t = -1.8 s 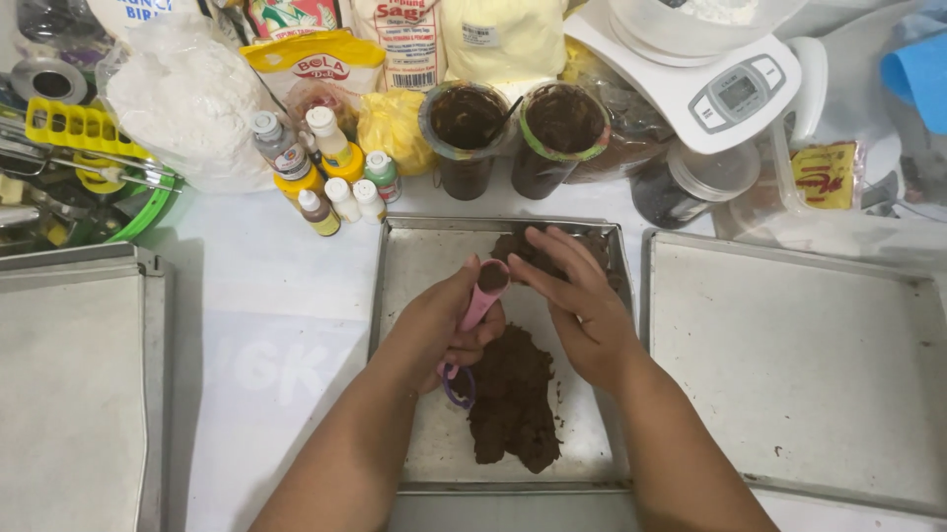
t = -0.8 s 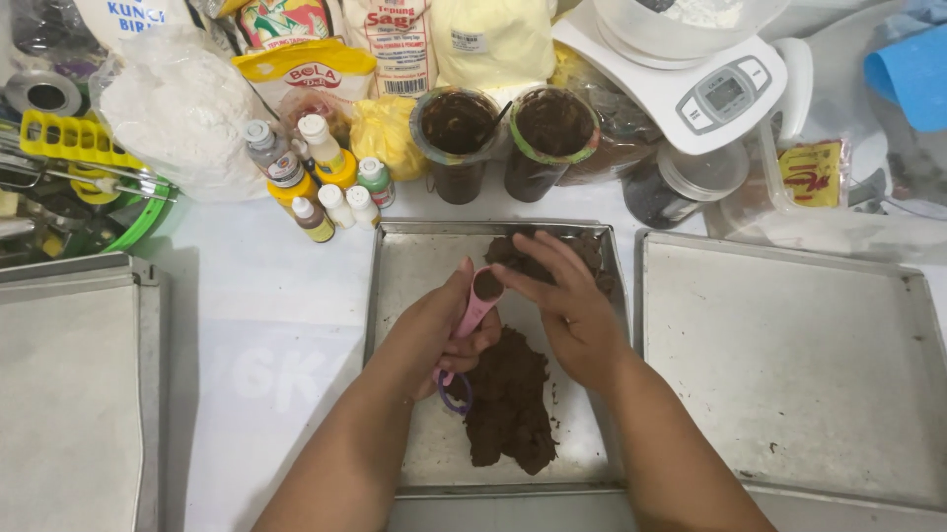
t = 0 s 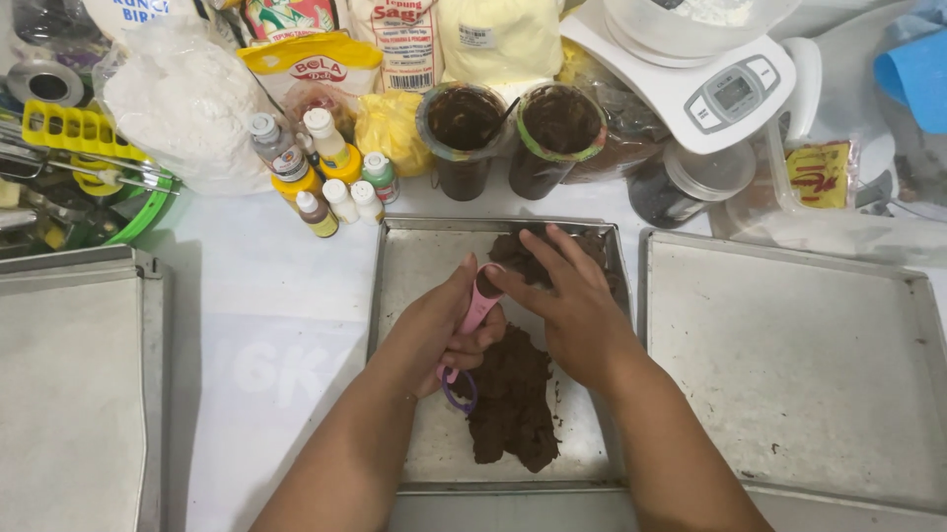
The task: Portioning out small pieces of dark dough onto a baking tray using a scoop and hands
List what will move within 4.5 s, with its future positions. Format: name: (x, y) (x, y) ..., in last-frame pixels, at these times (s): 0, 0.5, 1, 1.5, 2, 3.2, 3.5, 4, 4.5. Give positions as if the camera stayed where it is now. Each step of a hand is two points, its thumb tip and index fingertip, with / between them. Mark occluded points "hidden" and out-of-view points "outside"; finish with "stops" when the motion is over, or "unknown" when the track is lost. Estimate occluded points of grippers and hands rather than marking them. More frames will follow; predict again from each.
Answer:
pink measuring spoon with purple ring: (478, 307) (483, 310) (492, 305) (465, 289) (462, 290) (465, 290) (469, 292) (472, 294) (486, 309)
left hand: (471, 253)/(513, 295) (485, 256)/(522, 305) (500, 267)/(518, 307) (457, 242)/(499, 265) (460, 229)/(488, 302) (456, 234)/(505, 287) (468, 224)/(496, 307) (467, 234)/(490, 303) (490, 259)/(509, 316)
right hand: (549, 292)/(492, 273) (554, 298)/(494, 282) (542, 307)/(507, 306) (584, 292)/(552, 233) (569, 274)/(551, 251) (524, 344)/(515, 332) (527, 343)/(515, 333) (529, 351)/(514, 332) (529, 303)/(534, 280)

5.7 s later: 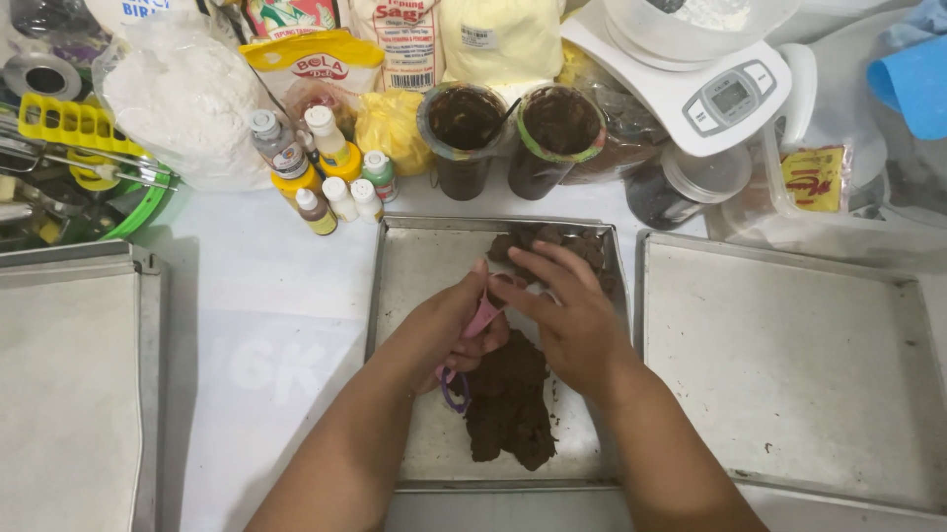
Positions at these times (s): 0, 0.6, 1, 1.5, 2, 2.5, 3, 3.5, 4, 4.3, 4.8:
pink measuring spoon with purple ring: (482, 315) (481, 313) (487, 317) (489, 320) (488, 319) (484, 312) (458, 289) (467, 296) (475, 306) (474, 305) (481, 312)
small dark dough piece: (499, 291) (495, 289) (501, 294) (505, 297) (504, 297) (498, 288) (464, 258) (475, 262) (483, 275) (487, 278) (496, 285)
left hand: (484, 257)/(516, 307) (476, 259)/(519, 302) (484, 257)/(521, 303) (494, 258)/(515, 315) (490, 269)/(507, 325) (494, 260)/(512, 306) (476, 263)/(498, 260) (473, 252)/(508, 267) (485, 264)/(507, 295) (479, 251)/(505, 303) (483, 249)/(509, 313)
right hand: (546, 290)/(494, 286) (550, 296)/(500, 280) (527, 302)/(510, 266) (511, 316)/(503, 308) (523, 301)/(511, 288) (518, 308)/(518, 303) (500, 360)/(488, 349) (508, 326)/(505, 318) (534, 301)/(492, 278) (550, 286)/(508, 279) (545, 288)/(498, 298)

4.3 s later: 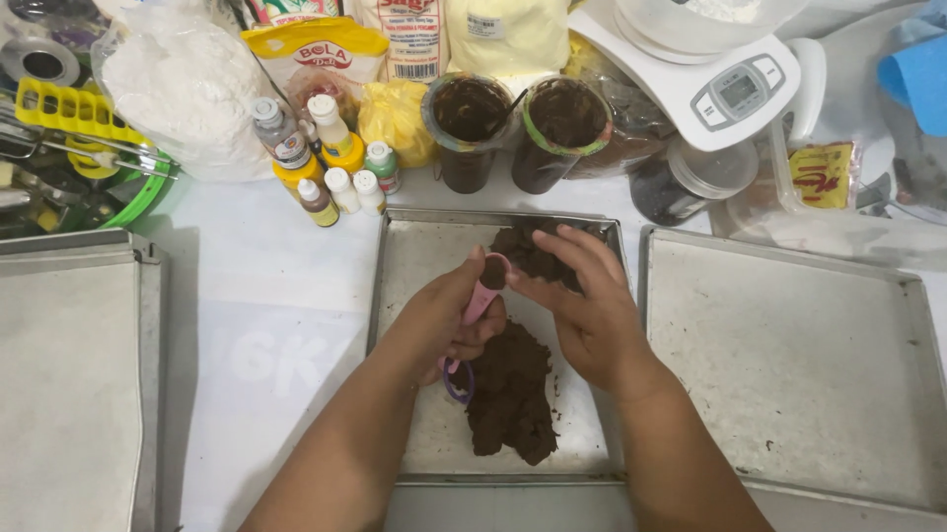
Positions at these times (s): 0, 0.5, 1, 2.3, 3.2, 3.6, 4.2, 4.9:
pink measuring spoon with purple ring: (479, 299) (486, 305) (483, 305) (483, 299) (485, 305) (485, 304) (486, 289) (465, 282)
small dark dough piece: (493, 272) (501, 279) (497, 280) (496, 271) (497, 279) (499, 281) (531, 271) (581, 256)
left hand: (484, 244)/(510, 297) (489, 242)/(514, 307) (486, 245)/(511, 306) (478, 234)/(508, 311) (475, 238)/(521, 301) (485, 251)/(506, 308) (483, 249)/(508, 289) (449, 227)/(511, 261)
right hand: (555, 280)/(513, 273) (550, 282)/(502, 292) (558, 281)/(507, 272) (551, 292)/(504, 269) (558, 289)/(496, 268) (549, 290)/(496, 274) (558, 287)/(530, 258) (571, 258)/(579, 252)

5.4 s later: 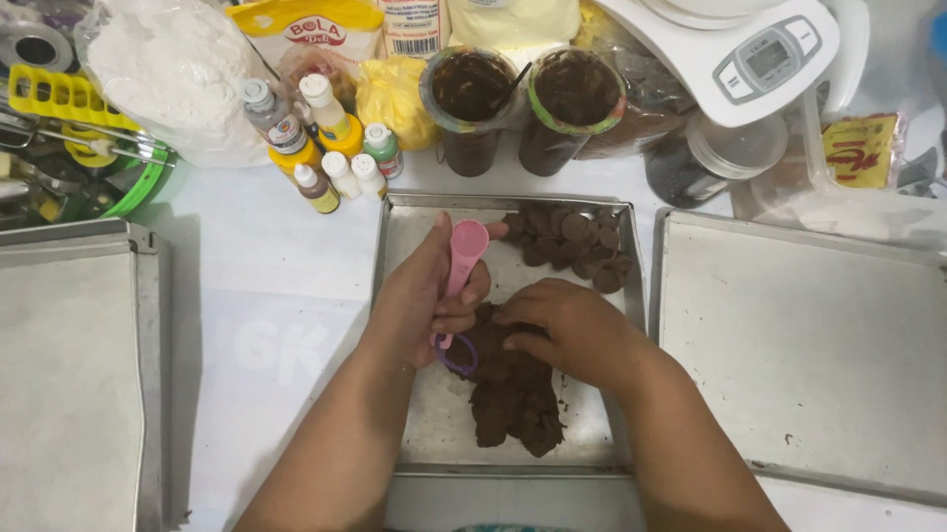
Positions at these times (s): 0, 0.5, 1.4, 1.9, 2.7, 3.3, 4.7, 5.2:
left hand: (440, 200)/(495, 261) (444, 196)/(497, 273) (445, 215)/(513, 234) (449, 216)/(516, 237) (452, 219)/(518, 239) (456, 218)/(520, 252) (455, 206)/(482, 279) (460, 209)/(487, 279)
right hand: (502, 338)/(496, 325) (519, 317)/(505, 321) (533, 349)/(516, 324) (536, 337)/(517, 314) (533, 333)/(521, 328) (539, 295)/(533, 267) (522, 307)/(517, 275) (538, 281)/(527, 265)

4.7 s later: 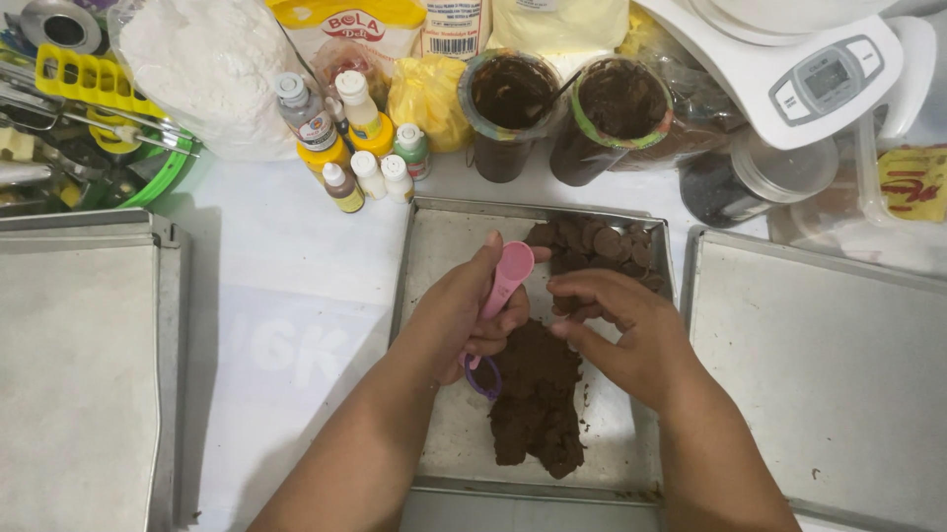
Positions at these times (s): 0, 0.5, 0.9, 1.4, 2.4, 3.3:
pink measuring spoon with purple ring: (503, 288) (505, 289) (518, 300) (524, 325) (511, 306) (512, 304)
small dark dough piece: (565, 303) (572, 296) (578, 289) (544, 302) (531, 278) (528, 278)
left hand: (497, 217)/(522, 297) (501, 220)/(526, 296) (535, 237)/(539, 328) (547, 266)/(554, 328) (517, 244)/(569, 286) (514, 244)/(545, 308)
right hand: (554, 323)/(551, 290) (573, 298)/(563, 281) (577, 300)/(577, 262) (561, 306)/(546, 294) (544, 328)/(517, 283) (576, 324)/(543, 271)

